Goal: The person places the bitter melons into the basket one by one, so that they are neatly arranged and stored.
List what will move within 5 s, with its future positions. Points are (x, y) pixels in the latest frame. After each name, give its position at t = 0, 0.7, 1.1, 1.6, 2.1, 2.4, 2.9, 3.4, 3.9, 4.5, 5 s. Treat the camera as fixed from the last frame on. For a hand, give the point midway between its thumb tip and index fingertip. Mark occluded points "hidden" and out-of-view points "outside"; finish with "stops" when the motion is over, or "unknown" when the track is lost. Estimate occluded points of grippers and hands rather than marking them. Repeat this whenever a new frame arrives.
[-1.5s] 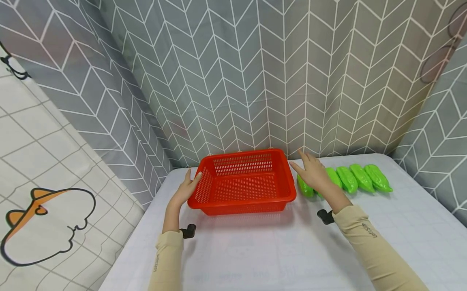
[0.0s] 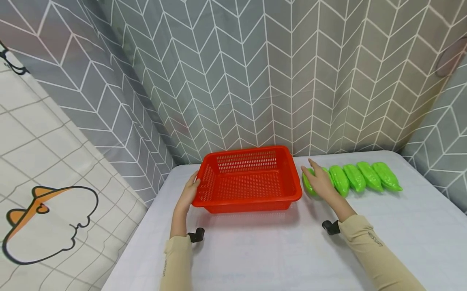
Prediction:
green bitter melon: (309, 183) (309, 183) (309, 183) (306, 179) (305, 178) (305, 177) (306, 175) (307, 170) (308, 163) (305, 155) (298, 149)
right hand: (307, 163) (305, 165) (304, 168) (303, 172) (302, 174) (303, 176) (303, 174) (306, 168) (305, 161) (303, 152) (296, 146)

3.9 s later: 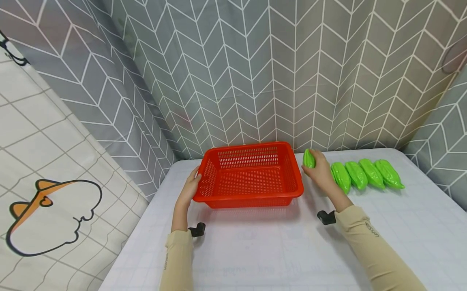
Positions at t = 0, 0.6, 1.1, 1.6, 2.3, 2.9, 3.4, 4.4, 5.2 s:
green bitter melon: (309, 160) (307, 151) (300, 146) (291, 145) (280, 150) (264, 156) (251, 163) (235, 172) (226, 178)
right hand: (307, 158) (305, 149) (298, 143) (290, 142) (277, 144) (261, 150) (248, 157) (230, 167) (221, 173)

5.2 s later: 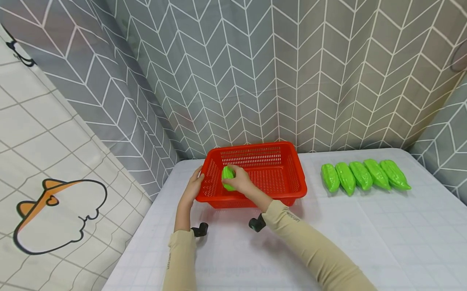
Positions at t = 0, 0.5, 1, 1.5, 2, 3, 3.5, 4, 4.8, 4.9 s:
green bitter melon: (228, 179) (224, 182) (222, 184) (221, 187) stops
right hand: (223, 174) (219, 177) (217, 180) (216, 184) (216, 186) (214, 185) (215, 185) (215, 183) (218, 175) (218, 175)

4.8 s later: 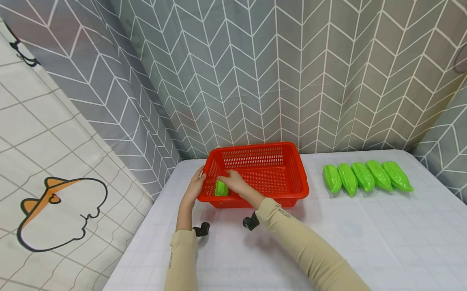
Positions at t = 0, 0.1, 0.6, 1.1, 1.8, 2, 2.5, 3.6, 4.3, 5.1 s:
right hand: (220, 175) (220, 174) (223, 171) (229, 165) (242, 157) (247, 155) (260, 150) (291, 144) (314, 147) (332, 153)

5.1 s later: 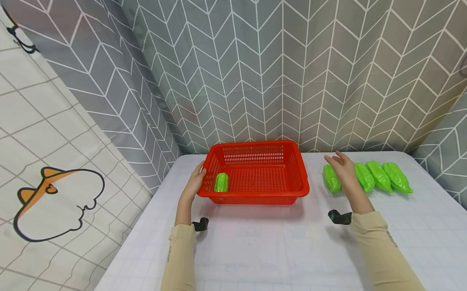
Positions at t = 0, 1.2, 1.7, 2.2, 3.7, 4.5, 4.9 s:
green bitter melon: (332, 179) (332, 179) (328, 174) (327, 172) (325, 163) (315, 156) (306, 152)
right hand: (334, 153) (331, 160) (328, 164) (329, 168) (329, 156) (318, 149) (310, 146)

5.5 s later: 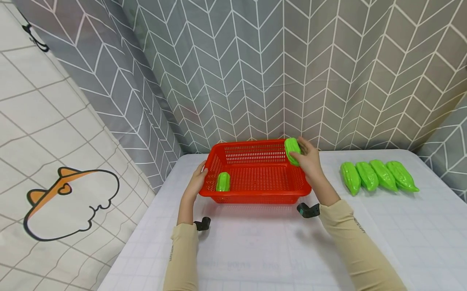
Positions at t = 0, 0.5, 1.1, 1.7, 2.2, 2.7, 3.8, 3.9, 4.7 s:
green bitter melon: (293, 151) (281, 154) (270, 159) (257, 163) (246, 163) (239, 167) (236, 176) (236, 177) (236, 183)
right hand: (296, 144) (283, 147) (270, 152) (256, 156) (245, 157) (237, 160) (234, 169) stops

